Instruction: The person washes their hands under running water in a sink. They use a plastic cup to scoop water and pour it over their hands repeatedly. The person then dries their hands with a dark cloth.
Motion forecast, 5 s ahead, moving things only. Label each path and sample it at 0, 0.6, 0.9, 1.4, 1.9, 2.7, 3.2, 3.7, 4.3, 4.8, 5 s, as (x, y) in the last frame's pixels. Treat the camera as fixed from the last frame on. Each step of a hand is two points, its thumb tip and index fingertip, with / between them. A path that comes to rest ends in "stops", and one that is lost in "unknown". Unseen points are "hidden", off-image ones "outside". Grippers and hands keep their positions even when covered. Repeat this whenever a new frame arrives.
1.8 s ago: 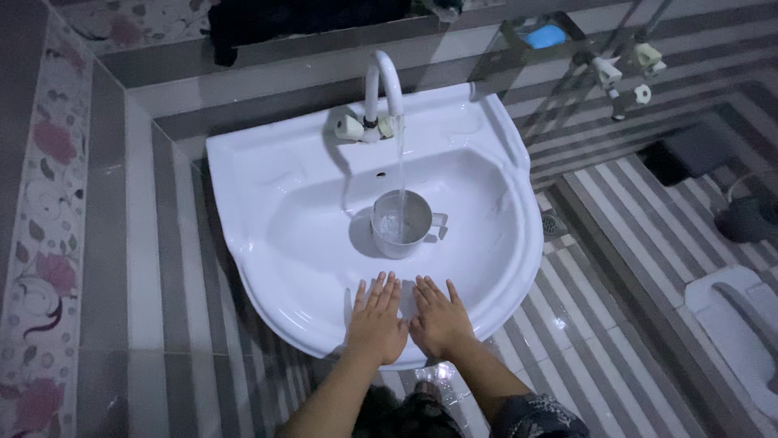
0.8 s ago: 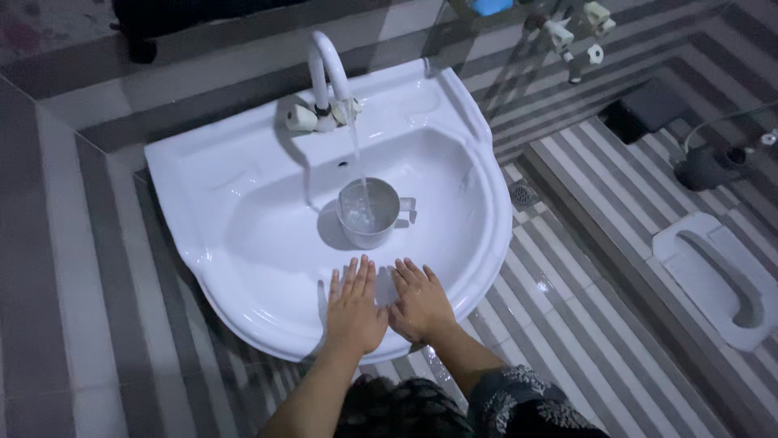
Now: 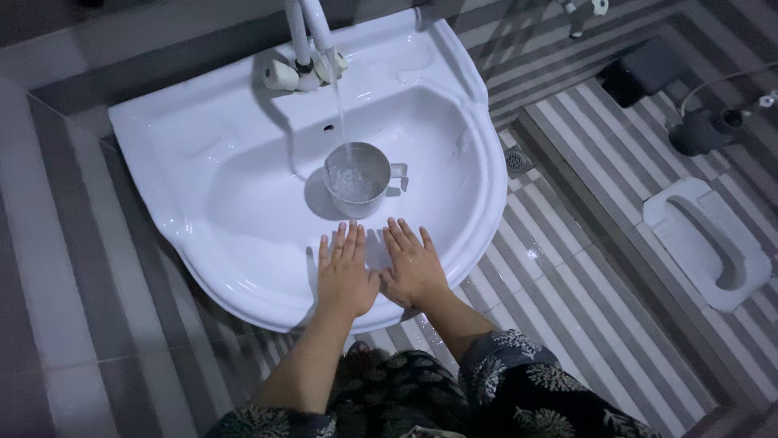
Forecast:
left hand: (373, 273)/(357, 227) (375, 269)/(357, 225) (375, 269)/(357, 223) (375, 272)/(357, 220) (381, 261)/(399, 224) (381, 263)/(395, 234) (373, 260)/(388, 224) (378, 269)/(399, 237) (371, 263)/(384, 231) (375, 269)/(370, 224) (372, 260)/(368, 215)
right hand: (386, 274)/(389, 228) (390, 270)/(394, 223) (390, 269)/(396, 222) (394, 271)/(395, 219) (391, 266)/(389, 215) (391, 261)/(395, 217) (392, 266)/(394, 218) (388, 262)/(395, 245) (393, 270)/(398, 230) (387, 269)/(390, 218) (382, 258)/(370, 208)

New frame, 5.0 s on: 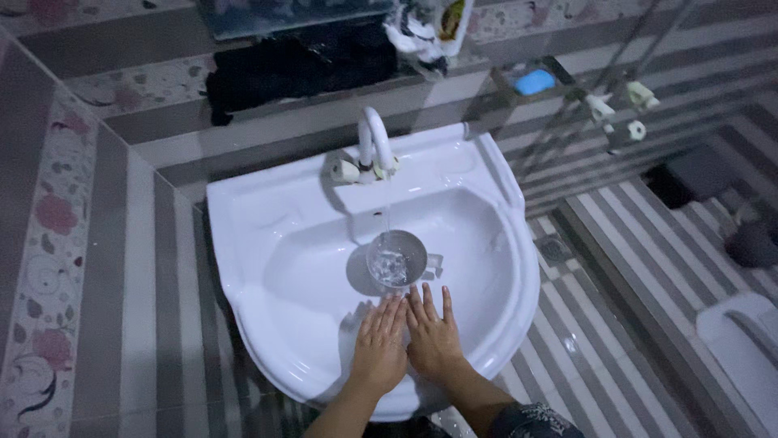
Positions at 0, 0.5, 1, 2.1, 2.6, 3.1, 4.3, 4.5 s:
left hand: (400, 346)/(401, 302) (394, 302)/(379, 264) (398, 295)/(374, 254) (396, 236)/(372, 202) (400, 267)/(367, 221) (412, 269)/(365, 222) (418, 266)/(366, 225) (420, 269)/(363, 230)
right hand: (410, 346)/(404, 295) (412, 294)/(409, 280) (406, 281)/(396, 262) (401, 187)/(387, 164) (387, 154)/(393, 150) (396, 168)/(392, 153) (413, 249)/(419, 233) (423, 253)/(416, 244)

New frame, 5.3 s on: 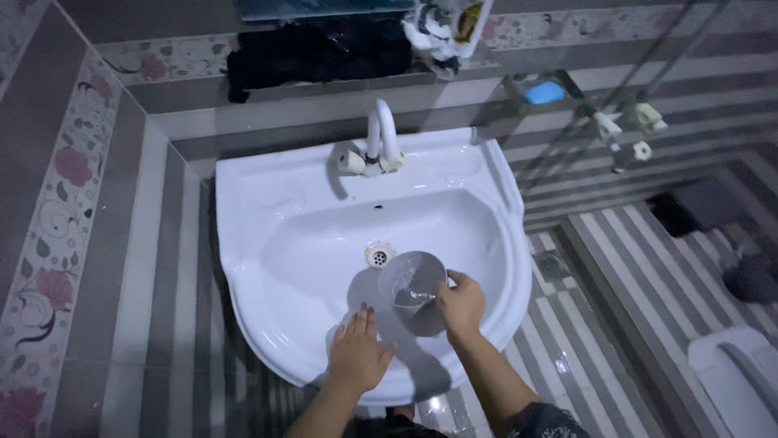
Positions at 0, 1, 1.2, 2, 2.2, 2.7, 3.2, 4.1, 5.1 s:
grey plastic mug: (413, 286) (522, 345) (536, 357) (593, 354) (600, 349) (574, 342) (597, 331) (543, 339) (575, 321)
left hand: (394, 345)/(368, 309) (423, 401)/(399, 340) (423, 409)/(410, 342) (476, 381)/(462, 327) (481, 378)/(463, 325) (494, 375)/(469, 319) (486, 362)/(455, 329) (466, 361)/(443, 338) (508, 352)/(479, 305)
right hand: (439, 282)/(448, 271) (569, 343)/(573, 331) (581, 351)/(590, 340) (632, 352)/(632, 342) (626, 346)/(632, 331) (600, 332)/(605, 318) (628, 327)/(632, 315) (586, 326)/(583, 318) (595, 307)/(595, 298)

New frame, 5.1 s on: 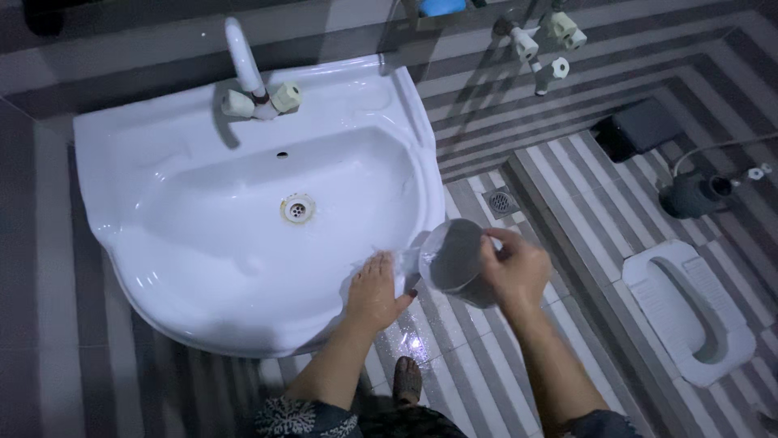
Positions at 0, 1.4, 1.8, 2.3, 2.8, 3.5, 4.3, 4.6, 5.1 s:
grey plastic mug: (459, 260) (495, 208) (502, 184) (464, 151) (480, 146) (470, 92) (474, 79) (462, 45) (464, 83)
left hand: (412, 296)/(384, 252) (430, 259)/(410, 207) (431, 254)/(412, 198) (440, 216)/(413, 175) (439, 193)/(411, 152) (430, 172)/(409, 132) (428, 155)/(407, 112) (439, 128)/(412, 96) (433, 133)/(407, 100)
right hand: (489, 244)/(492, 234) (540, 188)/(536, 182) (514, 176)/(535, 160) (465, 161)/(485, 132) (496, 140)/(516, 127) (459, 108)/(479, 69) (469, 81)/(489, 52) (446, 73)/(453, 29) (475, 58)/(489, 50)

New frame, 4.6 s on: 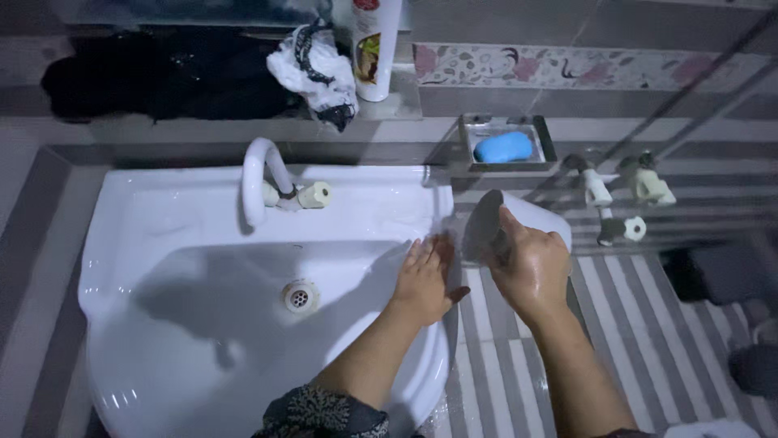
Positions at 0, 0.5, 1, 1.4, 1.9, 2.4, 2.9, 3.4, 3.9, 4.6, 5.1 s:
grey plastic mug: (511, 229) (505, 253) (501, 220) (445, 196) (340, 236) (294, 281) (283, 285) (280, 287) (282, 285) (290, 286) (286, 302)
cream tap knob: (315, 195) (315, 195) (315, 195) (315, 195) (315, 195) (315, 195) (315, 195) (323, 183) (322, 179) (311, 187) (309, 186)
left hand: (468, 289)/(446, 240) (461, 286)/(440, 239) (422, 274)/(402, 232) (397, 269)/(384, 231) (312, 261)/(316, 271) (259, 292)/(256, 295) (243, 289)/(236, 278) (241, 276)/(232, 264) (236, 282)/(238, 278) (244, 288)/(247, 287) (244, 304)/(237, 314)
right hand: (484, 252)/(503, 208) (526, 233)/(547, 220) (465, 230)/(470, 215) (403, 223)/(398, 201) (346, 260)/(355, 221) (315, 276)/(318, 263) (319, 256)/(325, 246) (302, 176)/(315, 175) (305, 185)/(299, 175) (294, 217)/(280, 199) (309, 238)/(304, 220)

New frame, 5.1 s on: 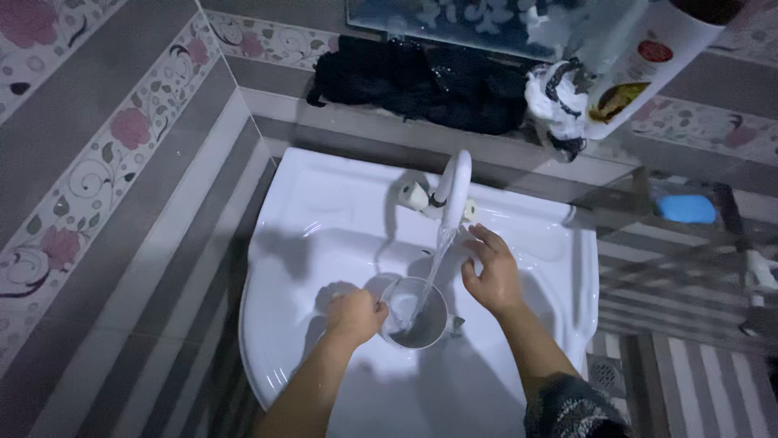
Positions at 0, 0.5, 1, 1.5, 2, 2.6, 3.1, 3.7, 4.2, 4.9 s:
left hand: (385, 305)/(373, 313) (389, 314)/(366, 294) (399, 382)/(362, 344) (413, 427)/(394, 387) (416, 429)/(397, 382) (412, 427)/(400, 382) (413, 426)/(398, 376) (416, 429)/(401, 378) (412, 431)/(401, 380) (416, 435)/(412, 386)
right hand: (470, 261)/(468, 243) (476, 313)/(475, 290) (475, 391)/(488, 341) (481, 431)/(487, 377) (487, 424)/(491, 377) (490, 424)/(487, 377) (491, 421)/(493, 377) (493, 428)/(502, 375) stops

